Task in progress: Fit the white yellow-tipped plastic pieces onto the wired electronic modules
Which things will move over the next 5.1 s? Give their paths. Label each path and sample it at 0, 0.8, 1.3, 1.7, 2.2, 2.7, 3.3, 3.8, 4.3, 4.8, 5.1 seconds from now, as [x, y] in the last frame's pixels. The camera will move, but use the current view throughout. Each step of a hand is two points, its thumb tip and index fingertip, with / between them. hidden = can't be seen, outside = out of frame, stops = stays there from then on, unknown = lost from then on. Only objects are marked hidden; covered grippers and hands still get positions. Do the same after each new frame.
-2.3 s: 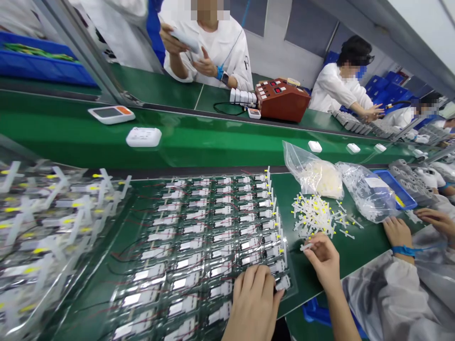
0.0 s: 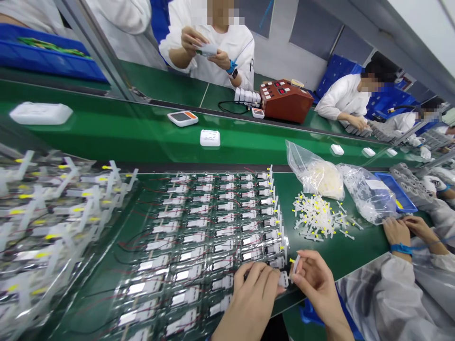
white yellow-tipped plastic piece: hidden hidden hidden hidden [311, 239] [291, 217] [271, 175] [270, 184] [268, 187] stops
wired electronic module: hidden hidden hidden hidden hidden hidden hidden hidden [250, 177] [263, 182] [262, 184]
left hand: [276, 280]/[279, 280] [276, 282]/[280, 285] [277, 282]/[279, 284] [279, 280]/[279, 283] [277, 287]/[281, 288] [168, 287]/[195, 271] [250, 172]/[248, 168] [245, 182]/[245, 180] [247, 180]/[245, 179] [260, 179]/[262, 186] [263, 183]/[262, 190]
right hand: [296, 275]/[298, 256] [293, 276]/[296, 257] [290, 274]/[293, 262] [301, 267]/[301, 261] [314, 243]/[312, 240] [304, 223]/[297, 228] [281, 187]/[271, 185] [278, 187]/[267, 191] [272, 187]/[268, 188] [273, 187]/[268, 189] [272, 189]/[267, 192]

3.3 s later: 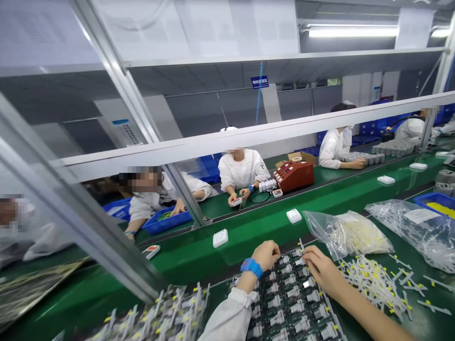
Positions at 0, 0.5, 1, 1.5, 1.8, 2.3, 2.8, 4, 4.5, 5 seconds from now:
white yellow-tipped plastic piece: [302, 248] [303, 257] [302, 262] [302, 263] [301, 265] [303, 274] [303, 272] [286, 250] stops
wired electronic module: hidden hidden [284, 259] [294, 261] [294, 264] [297, 274] [297, 273] [285, 251] [284, 258] [284, 258]
left hand: [283, 254]/[281, 250] [282, 266]/[282, 263] [282, 264]/[281, 262] [291, 260]/[295, 266] [293, 263]/[297, 270] [296, 272]/[294, 284] [298, 269]/[297, 282] [283, 252]/[285, 259] [282, 257]/[280, 261] [282, 257]/[279, 264]
right hand: [310, 261]/[301, 263] [309, 262]/[302, 269] [302, 264]/[300, 266] [304, 264]/[300, 268] [304, 266]/[301, 272] [308, 275]/[305, 281] [306, 273]/[304, 279] [308, 255]/[304, 257] [306, 258]/[305, 265] [338, 262]/[326, 252]

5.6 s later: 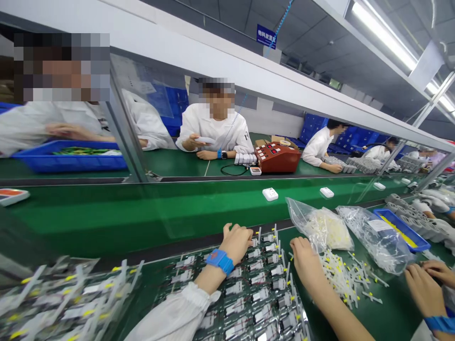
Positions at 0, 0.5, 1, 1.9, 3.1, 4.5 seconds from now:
white yellow-tipped plastic piece: [291, 254] [289, 248] [287, 242] [284, 243] stops
wired electronic module: hidden hidden hidden [257, 252] [275, 251] [276, 250]
left hand: [251, 240]/[248, 246] [253, 245]/[254, 248] [253, 255]/[255, 254] [252, 258]/[252, 254] [271, 249]/[269, 259] [274, 246]/[272, 261]
right hand: [295, 245]/[290, 249] [292, 243]/[285, 240] [286, 245]/[286, 235] [288, 245]/[293, 231] [286, 249]/[290, 233] [291, 245]/[294, 237]

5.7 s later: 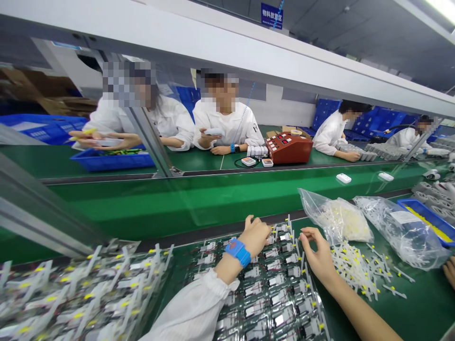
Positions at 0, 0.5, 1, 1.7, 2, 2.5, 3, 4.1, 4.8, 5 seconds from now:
white yellow-tipped plastic piece: hidden hidden [308, 252] [306, 237] [299, 234] [300, 234] [302, 231] [289, 235] [277, 246] [277, 246]
wired electronic module: hidden hidden hidden hidden [267, 250] [293, 243] [295, 239] [283, 239] [272, 251] hidden
left hand: [266, 243]/[265, 243] [267, 242]/[263, 244] [265, 246]/[268, 250] [272, 259]/[270, 255] [261, 251]/[260, 254] [289, 240]/[285, 253] [290, 238]/[287, 248] [269, 256]/[267, 255] [267, 251]/[265, 253] [269, 249]/[266, 252]
right hand: [303, 236]/[301, 232] [307, 236]/[306, 239] [309, 249]/[313, 252] [307, 241]/[308, 246] [301, 236]/[300, 239] [301, 238]/[299, 241] [302, 238]/[301, 239] [299, 240]/[294, 243] [302, 240]/[297, 242] [309, 271]/[301, 269]

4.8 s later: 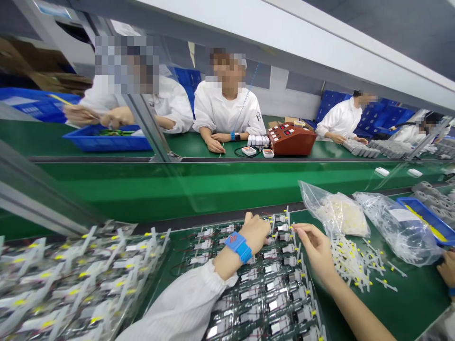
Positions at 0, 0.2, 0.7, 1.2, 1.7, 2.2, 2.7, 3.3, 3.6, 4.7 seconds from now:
white yellow-tipped plastic piece: hidden hidden hidden [319, 247] [292, 246] [292, 238] [293, 234] [294, 235] [295, 234] [284, 245]
left hand: [264, 241]/[262, 242] [266, 239]/[263, 242] [271, 239]/[266, 243] [266, 240]/[266, 246] [262, 241]/[265, 245] [263, 240]/[262, 244] [265, 241]/[266, 242] [271, 257]/[270, 253] [272, 258]/[269, 253] [273, 247]/[275, 256]
right hand: [300, 232]/[294, 234] [305, 262]/[297, 260] [337, 257]/[336, 248] [323, 254]/[320, 255] [295, 244]/[291, 246] [299, 246]/[293, 237] [304, 243]/[291, 236] [299, 243]/[288, 244] [299, 244]/[288, 248] [291, 251]/[284, 241]

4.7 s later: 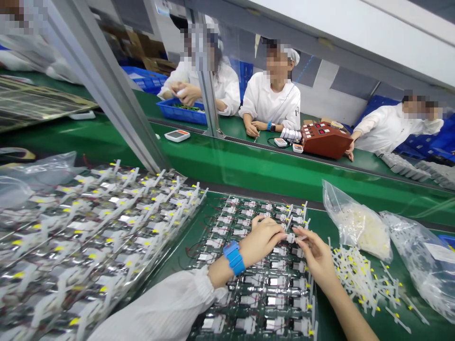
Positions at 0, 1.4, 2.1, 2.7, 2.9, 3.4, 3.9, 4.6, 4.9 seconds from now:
white yellow-tipped plastic piece: [295, 234] [294, 245] [288, 239] [286, 239] [289, 238] [289, 238] [289, 238] [289, 238] hidden
wired electronic module: [289, 237] [288, 248] [280, 239] [281, 238] [283, 238] [282, 239] hidden hidden hidden
white yellow-tipped plastic piece: hidden hidden hidden hidden hidden hidden [324, 245] [310, 240] [308, 237]
wired electronic module: hidden hidden hidden hidden hidden [281, 251] [281, 251] [281, 251] [288, 236]
left hand: [285, 233]/[284, 241] [284, 240]/[282, 249] [275, 224]/[274, 231] [280, 233]/[278, 237] [279, 234]/[278, 234] [274, 246]/[276, 252] [280, 256]/[280, 248] [273, 249]/[271, 247] [285, 238]/[284, 235]
right hand: [301, 242]/[296, 230] [294, 250]/[291, 239] [292, 251]/[285, 247] [292, 251]/[284, 244] [299, 246]/[291, 239] [337, 259]/[324, 255] [331, 252]/[325, 257] [313, 238]/[311, 232] [312, 238]/[310, 232]

